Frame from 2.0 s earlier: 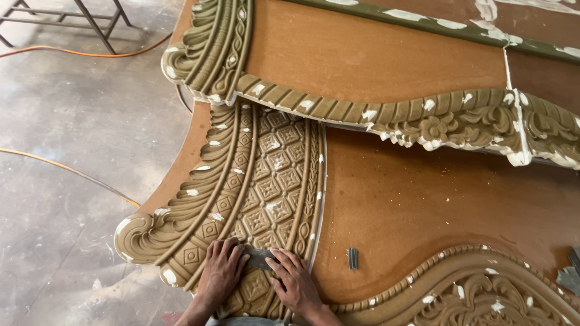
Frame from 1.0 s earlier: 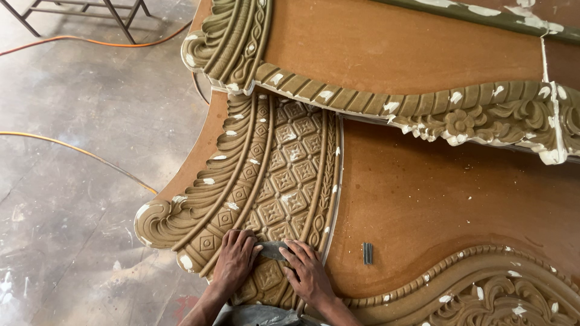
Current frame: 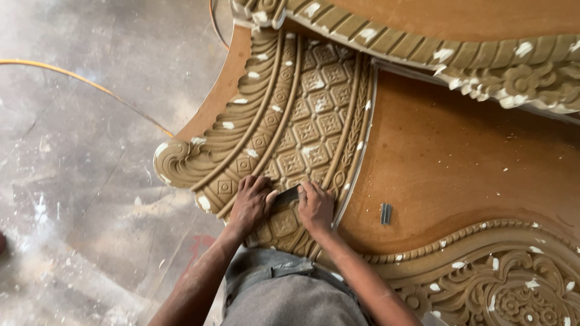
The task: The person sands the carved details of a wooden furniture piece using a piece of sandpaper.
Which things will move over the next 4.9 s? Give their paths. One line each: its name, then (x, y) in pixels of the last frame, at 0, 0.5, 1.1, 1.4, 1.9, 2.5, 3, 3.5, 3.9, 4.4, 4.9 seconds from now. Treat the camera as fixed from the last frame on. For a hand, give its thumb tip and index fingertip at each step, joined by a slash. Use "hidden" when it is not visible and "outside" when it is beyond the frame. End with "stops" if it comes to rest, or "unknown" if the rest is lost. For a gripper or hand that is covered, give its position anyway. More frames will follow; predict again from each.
dark gray piece of sandpaper: (287, 195) (287, 198) (289, 199) (290, 197) (291, 198) (290, 199) (289, 197) (286, 192) (285, 191) (289, 184) (281, 207)
left hand: (277, 193)/(273, 191) (277, 194)/(273, 193) (279, 194)/(271, 194) (281, 195)/(272, 194) (281, 197)/(271, 190) (281, 199)/(270, 194) (276, 198)/(270, 188) (273, 198)/(270, 183) (277, 191)/(269, 181) (282, 185)/(282, 180) (277, 203)/(276, 203)
right hand: (300, 187)/(303, 187) (298, 193)/(300, 187) (298, 194)/(300, 192) (301, 196)/(301, 194) (301, 197)/(301, 186) (303, 196)/(300, 191) (305, 190)/(304, 194) (297, 191)/(303, 183) (301, 188)/(305, 191) (306, 187)/(305, 192) (273, 219)/(281, 200)

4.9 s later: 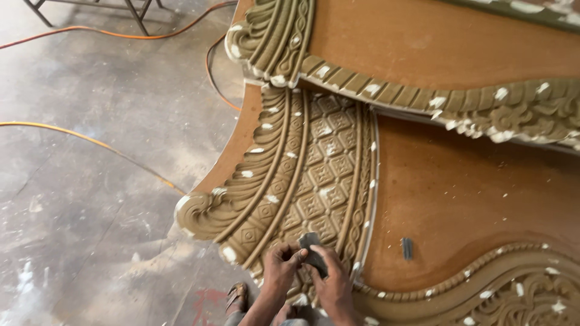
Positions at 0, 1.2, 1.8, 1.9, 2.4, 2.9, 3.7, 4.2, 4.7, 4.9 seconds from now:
dark gray piece of sandpaper: (313, 252) (294, 257) (304, 267) (312, 274) (328, 291) (311, 296) (326, 294) (309, 268) (293, 244) (290, 229)
left hand: (307, 248)/(306, 249) (297, 264)/(293, 268) (288, 261)/(292, 264) (294, 273)/(300, 273) (303, 310)/(304, 292) (300, 289)/(306, 290) (254, 226)/(257, 220) (254, 221)/(258, 210) stops
right hand: (307, 265)/(314, 245) (296, 278)/(306, 259) (305, 290)/(320, 263) (319, 288)/(327, 264) (310, 286)/(326, 264) (298, 308)/(314, 266) (317, 292)/(326, 282) (300, 267)/(310, 254) (287, 241)/(292, 235) (284, 225)/(286, 225)

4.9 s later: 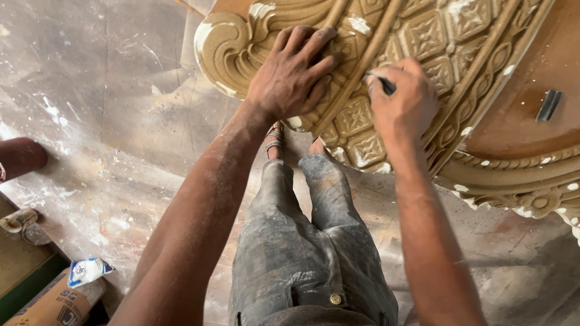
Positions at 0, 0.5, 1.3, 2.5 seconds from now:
right hand: (372, 77)/(375, 77) (375, 75)/(375, 76) (392, 66)/(384, 61) (378, 78)/(380, 83)

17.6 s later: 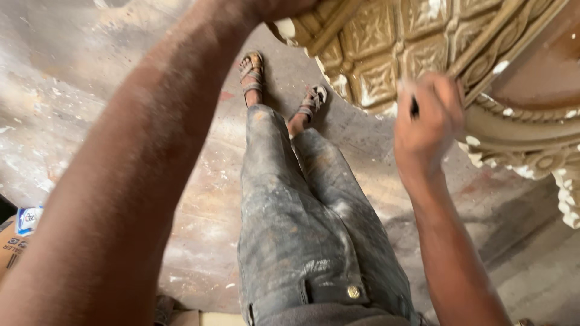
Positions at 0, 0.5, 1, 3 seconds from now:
dark gray piece of sandpaper: (413, 105) (422, 110) (411, 70) (433, 94)
right hand: (405, 87)/(406, 87) (409, 93)/(407, 95) (409, 56)/(407, 66) (413, 84)/(417, 89)

